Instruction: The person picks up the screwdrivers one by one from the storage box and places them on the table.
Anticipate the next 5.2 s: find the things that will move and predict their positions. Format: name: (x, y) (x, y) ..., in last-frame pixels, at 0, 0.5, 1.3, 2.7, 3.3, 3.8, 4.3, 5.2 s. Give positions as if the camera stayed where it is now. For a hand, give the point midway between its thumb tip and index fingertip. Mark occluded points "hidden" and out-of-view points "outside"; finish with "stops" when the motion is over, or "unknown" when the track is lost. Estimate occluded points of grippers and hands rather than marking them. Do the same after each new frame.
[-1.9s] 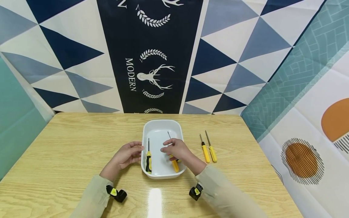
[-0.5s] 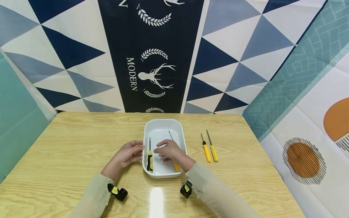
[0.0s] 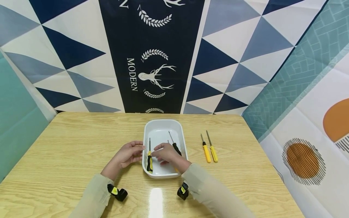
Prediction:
black and yellow screwdriver: (150, 156) (150, 156) (150, 157) (151, 157) (153, 156) (153, 154) (154, 153) (156, 152)

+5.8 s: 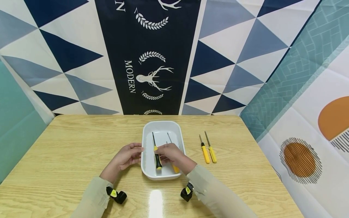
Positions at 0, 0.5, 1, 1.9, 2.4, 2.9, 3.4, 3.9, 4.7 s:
black and yellow screwdriver: (156, 153) (157, 152) (159, 152) (164, 148) (166, 146) (168, 145) (171, 144) (174, 142) (181, 142)
right hand: (161, 152) (162, 151) (163, 151) (169, 147) (171, 145) (173, 144) (175, 143) (179, 141) (185, 140)

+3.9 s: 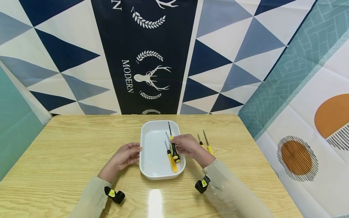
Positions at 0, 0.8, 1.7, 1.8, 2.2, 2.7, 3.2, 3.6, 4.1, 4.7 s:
black and yellow screwdriver: (172, 142) (179, 141) (189, 138) (191, 138) (196, 139) (201, 140) (206, 141) (210, 142) (212, 143) (214, 144)
right hand: (177, 141) (183, 140) (194, 137) (196, 137) (201, 138) (206, 139) (211, 139) (215, 141) (217, 142) (218, 143)

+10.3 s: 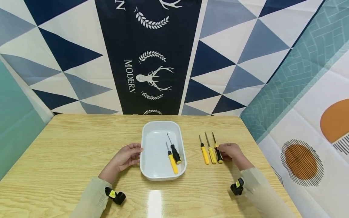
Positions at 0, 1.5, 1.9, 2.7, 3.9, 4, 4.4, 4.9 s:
left hand: (149, 148) (145, 147) (140, 144) (149, 143) (169, 146) (169, 146) (171, 149) (172, 150)
right hand: (224, 148) (215, 143) (210, 144) (199, 143) (188, 144) stops

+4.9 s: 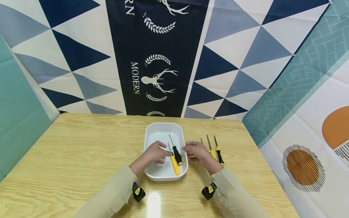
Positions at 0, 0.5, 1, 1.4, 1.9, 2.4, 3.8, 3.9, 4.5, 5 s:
orange-yellow screwdriver with black collar: (173, 159) (173, 159) (173, 159) (173, 159) (173, 159) (174, 159) (173, 159) (173, 159) (172, 156) (171, 151)
left hand: (174, 151) (176, 153) (176, 155) (178, 156) (177, 155) (177, 155) (178, 158) (178, 159) (178, 153) (177, 147)

